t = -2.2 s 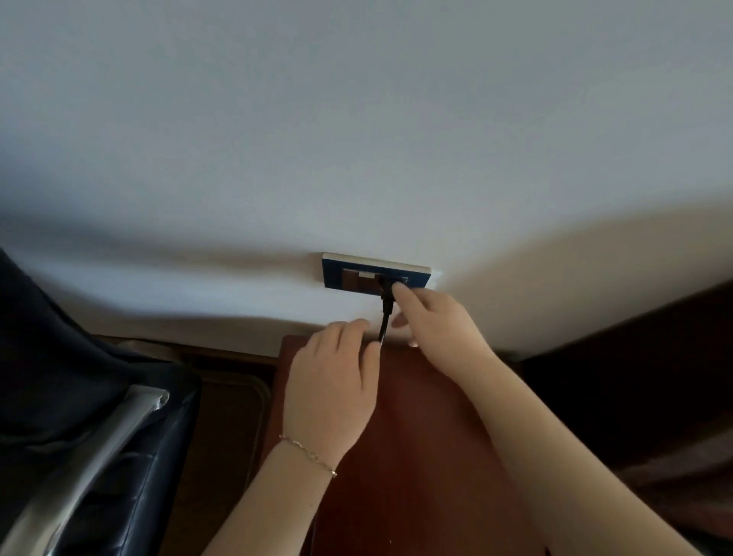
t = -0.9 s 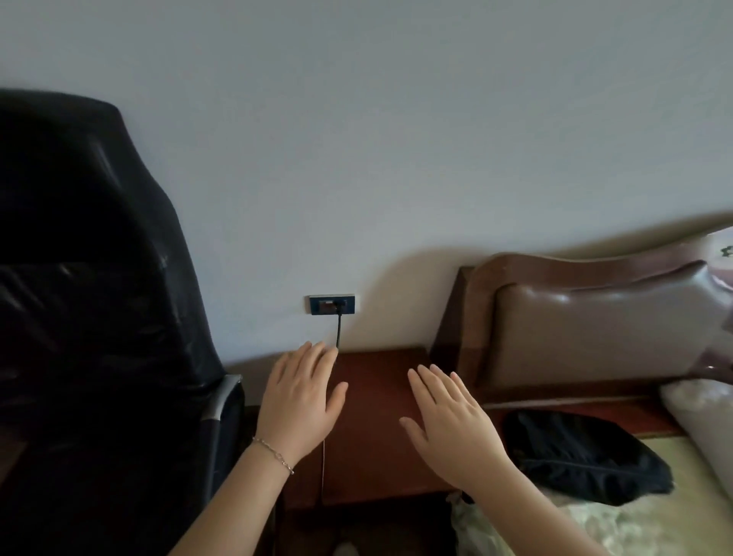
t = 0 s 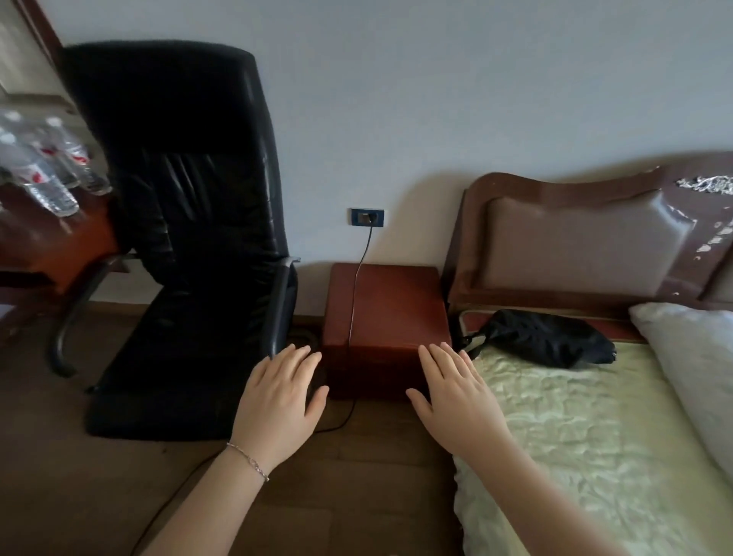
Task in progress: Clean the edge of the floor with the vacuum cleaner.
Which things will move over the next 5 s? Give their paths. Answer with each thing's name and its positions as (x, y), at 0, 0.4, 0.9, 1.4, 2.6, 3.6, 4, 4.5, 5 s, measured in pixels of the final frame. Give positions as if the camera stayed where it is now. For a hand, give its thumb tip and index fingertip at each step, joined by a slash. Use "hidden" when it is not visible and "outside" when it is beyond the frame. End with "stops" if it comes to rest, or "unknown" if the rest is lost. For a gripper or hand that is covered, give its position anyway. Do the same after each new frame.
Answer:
left hand: (323, 386)/(313, 364) outside unknown
right hand: (405, 387)/(420, 344) outside/(211, 539) outside outside outside outside outside outside outside

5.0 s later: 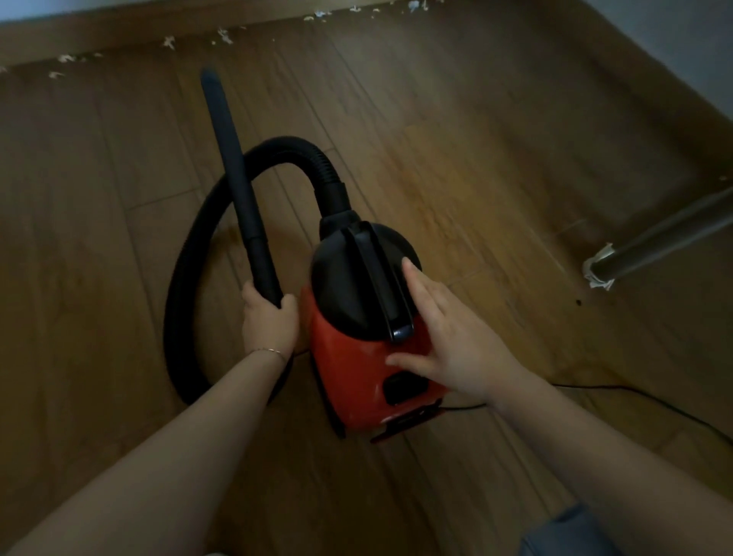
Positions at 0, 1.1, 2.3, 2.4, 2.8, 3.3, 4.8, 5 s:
black vacuum cleaner wand with hose: (246, 206) (279, 176) (291, 163) (284, 159) (202, 92) outside outside outside
left hand: (286, 296)/(256, 278) (322, 267)/(286, 258) (278, 262)/(269, 247) (263, 252)/(257, 238) (87, 164)/(88, 137) outside outside outside
right hand: (383, 362)/(407, 256) (394, 396)/(371, 294) (331, 220)/(327, 185) (267, 201)/(275, 158) (65, 83)/(108, 88) outside outside outside

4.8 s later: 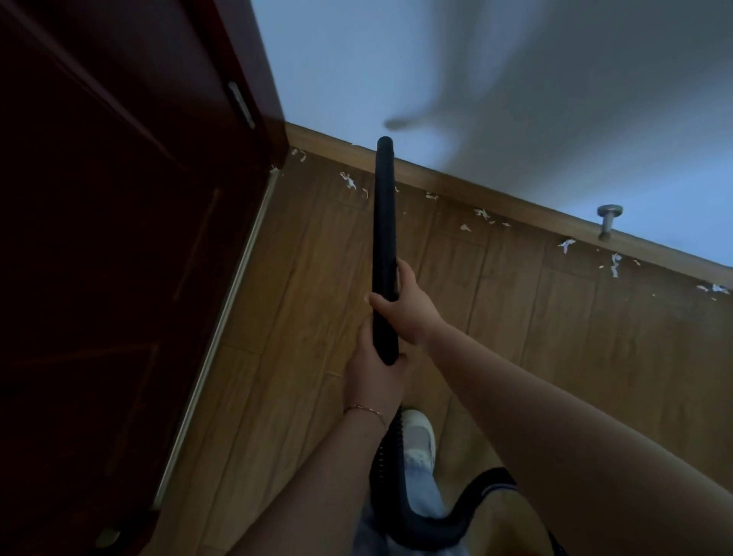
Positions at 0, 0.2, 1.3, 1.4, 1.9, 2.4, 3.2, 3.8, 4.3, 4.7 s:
black vacuum cleaner wand with hose: (385, 246) (369, 246) (294, 234) (306, 227) (304, 210) (339, 228) (364, 258) (392, 279) (425, 288) (448, 295)
left hand: (405, 349)/(376, 304) (400, 333)/(366, 303) (333, 292)/(316, 283) (342, 286)/(324, 278) (335, 262)/(322, 256) (363, 285)/(343, 270) (372, 324)/(360, 300) (394, 349)/(380, 314) (416, 358)/(406, 326) unknown
right hand: (369, 295)/(399, 257) (355, 297)/(385, 255) (297, 271)/(311, 240) (305, 264)/(321, 233) (302, 246)/(321, 216) (330, 263)/(351, 233) (350, 291)/(376, 265) (376, 308)/(401, 288) (406, 317)/(432, 298) unknown

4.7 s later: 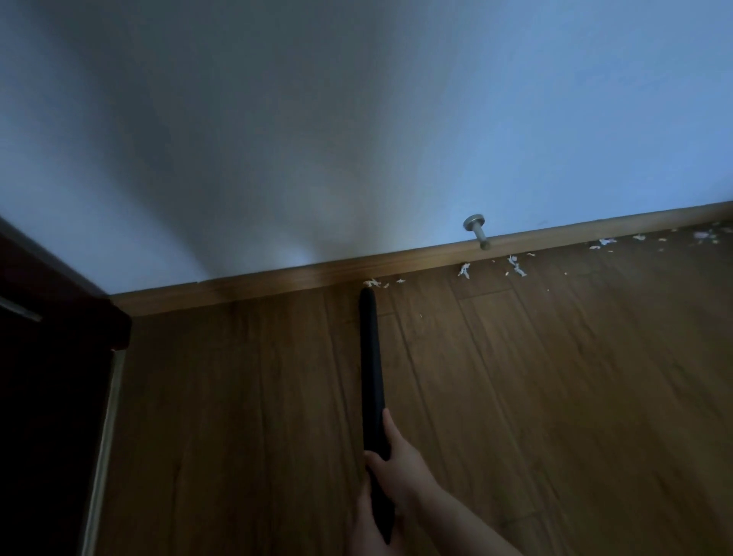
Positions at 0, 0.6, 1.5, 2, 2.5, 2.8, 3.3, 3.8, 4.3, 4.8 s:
black vacuum cleaner wand with hose: (368, 387) (413, 377) (483, 360) (523, 355) (540, 387) (554, 359) (534, 324) (558, 294) (604, 287) (621, 264)

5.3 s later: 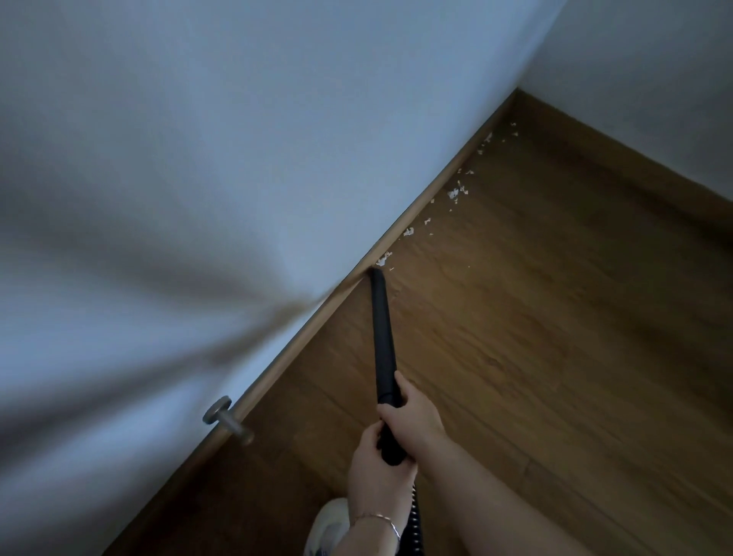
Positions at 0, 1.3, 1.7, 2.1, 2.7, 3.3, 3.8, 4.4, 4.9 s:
black vacuum cleaner wand with hose: (385, 355) (427, 274) (472, 292) (489, 304) (437, 285) (446, 252) (443, 243) (480, 220) (481, 203)
left hand: (420, 446)/(396, 416) (448, 336)/(429, 316) (495, 360)/(478, 337) (510, 372)/(493, 344) (458, 354)/(444, 321) (472, 309)/(452, 287) (461, 296)/(438, 275) (494, 270)/(485, 254) (486, 247)/(480, 229)
right hand: (381, 401)/(396, 363) (421, 313)/(432, 292) (472, 336)/(479, 317) (479, 334)/(495, 308) (422, 311)/(440, 287) (434, 281)/(442, 274) (430, 269)/(435, 268) (467, 245)/(472, 246) (465, 223)/(477, 226)

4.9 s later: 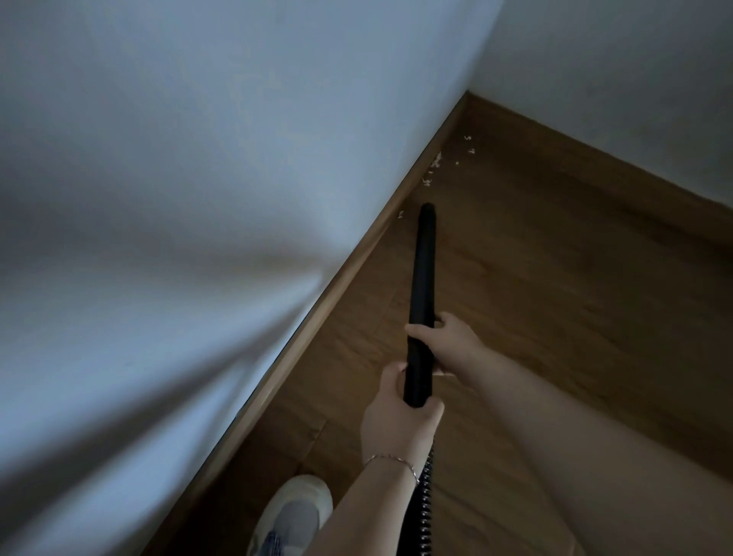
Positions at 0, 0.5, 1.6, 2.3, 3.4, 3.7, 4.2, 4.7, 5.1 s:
black vacuum cleaner wand with hose: (423, 298) (421, 282) (446, 229) (458, 207) (493, 201) (494, 240) (525, 404) outside hidden
left hand: (434, 397)/(421, 364) (436, 370)/(417, 342) (465, 300)/(452, 276) (479, 274)/(468, 247) (497, 261)/(504, 241) (495, 314)/(502, 288) outside/(539, 518) unknown
right hand: (403, 327)/(425, 319) (405, 314)/(428, 283) (433, 260)/(447, 241) (446, 234)/(464, 218) (474, 222)/(498, 211) (471, 260)/(494, 250) (487, 437)/(490, 420) outside unknown

